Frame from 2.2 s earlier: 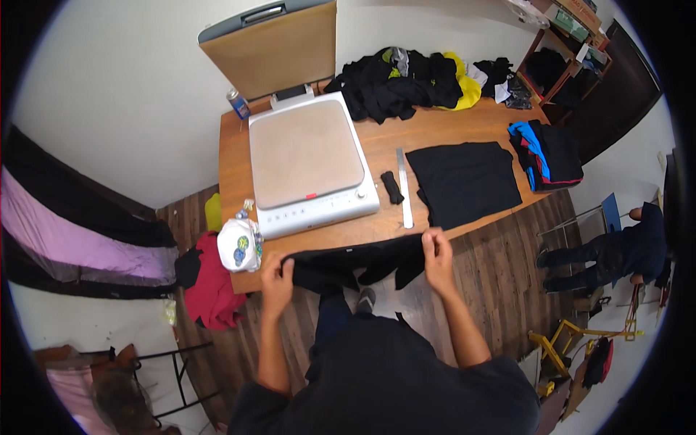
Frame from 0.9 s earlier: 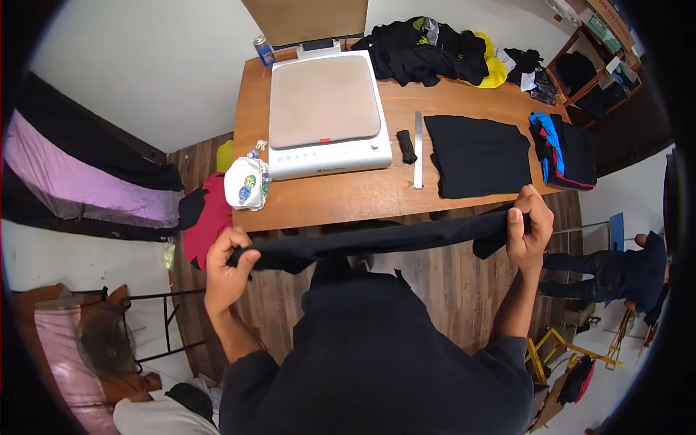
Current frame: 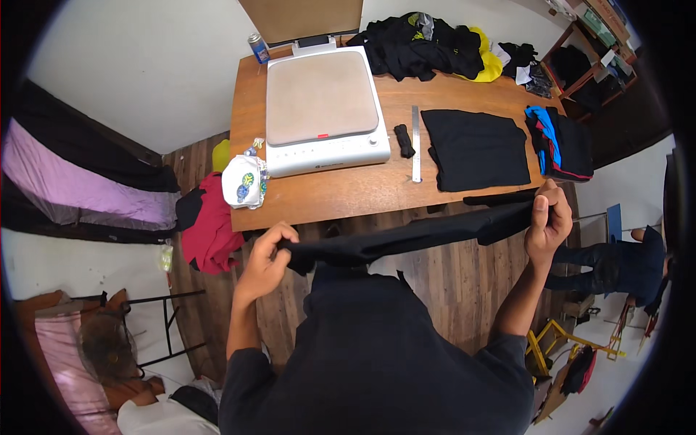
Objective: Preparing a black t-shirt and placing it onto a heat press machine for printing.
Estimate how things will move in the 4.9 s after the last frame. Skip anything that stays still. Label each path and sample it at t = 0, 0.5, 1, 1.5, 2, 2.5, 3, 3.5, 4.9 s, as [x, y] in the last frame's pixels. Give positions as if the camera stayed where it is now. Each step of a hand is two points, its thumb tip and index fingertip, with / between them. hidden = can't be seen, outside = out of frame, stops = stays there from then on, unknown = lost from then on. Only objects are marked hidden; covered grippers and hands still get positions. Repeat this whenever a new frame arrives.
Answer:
black t-shirt: [397, 239] [393, 227] [364, 194] [284, 26] [299, 61] [299, 65] [297, 65] [297, 62] [306, 75]
left hand: [290, 253]/[292, 246] [276, 235]/[266, 229] [227, 201]/[226, 202] [203, 16]/[201, 19] [258, 27]/[256, 28] [263, 37]/[263, 37] [262, 34]/[264, 34] [266, 32]/[265, 32] [247, 81]/[249, 89]
right hand: [535, 192]/[536, 211] [518, 188]/[521, 202] [487, 163]/[496, 171] outside [339, 17]/[341, 15] [330, 28]/[331, 26] [330, 24]/[332, 23] [327, 24]/[329, 24] [363, 67]/[367, 72]

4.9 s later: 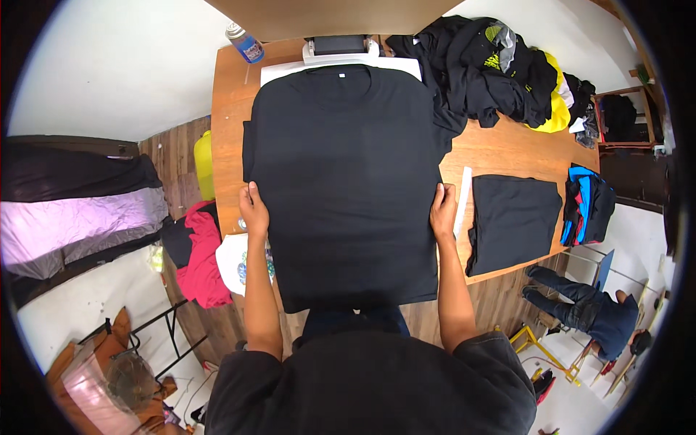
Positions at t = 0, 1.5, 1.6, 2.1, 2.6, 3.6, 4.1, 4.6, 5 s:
black t-shirt: [348, 185] [362, 232] [355, 232] [342, 243] [340, 240] [335, 241] [338, 235] [340, 224] [342, 210]
left hand: [246, 180]/[252, 191] [293, 308]/[286, 301] [288, 310]/[283, 307] [270, 318]/[274, 323] [267, 318]/[270, 317] [253, 258]/[252, 260] [248, 238]/[251, 240] [236, 192]/[247, 192] [244, 175]/[242, 170]
right hand: [437, 183]/[439, 187] [431, 295]/[437, 295] [429, 301]/[436, 306] [425, 311]/[425, 314] [425, 311]/[424, 309] [396, 318]/[407, 304] [398, 316]/[408, 301] [399, 314]/[409, 298] [404, 309]/[412, 292]

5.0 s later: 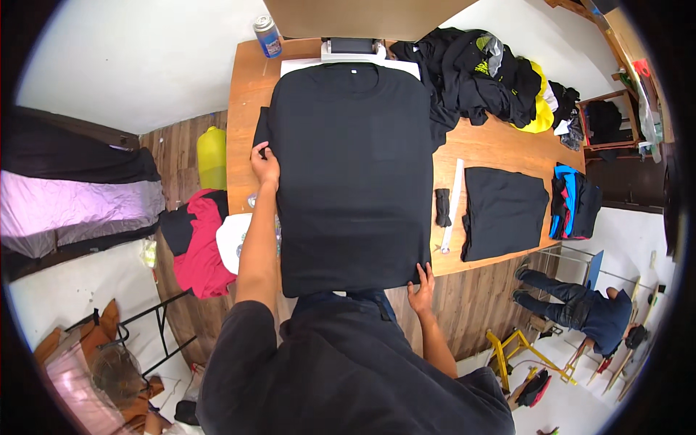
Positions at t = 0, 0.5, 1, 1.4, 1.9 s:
black t-shirt: [352, 177] [359, 150] [361, 136] [367, 129] [362, 122]
left hand: [262, 145]/[260, 140] [314, 93]/[311, 79] [334, 63]/[324, 47] [332, 55]/[325, 45] [302, 63]/[292, 48]
right hand: [409, 279]/[417, 260] [408, 143]/[410, 126] [397, 125]/[400, 106] [398, 90]/[401, 77] [415, 58]/[417, 50]

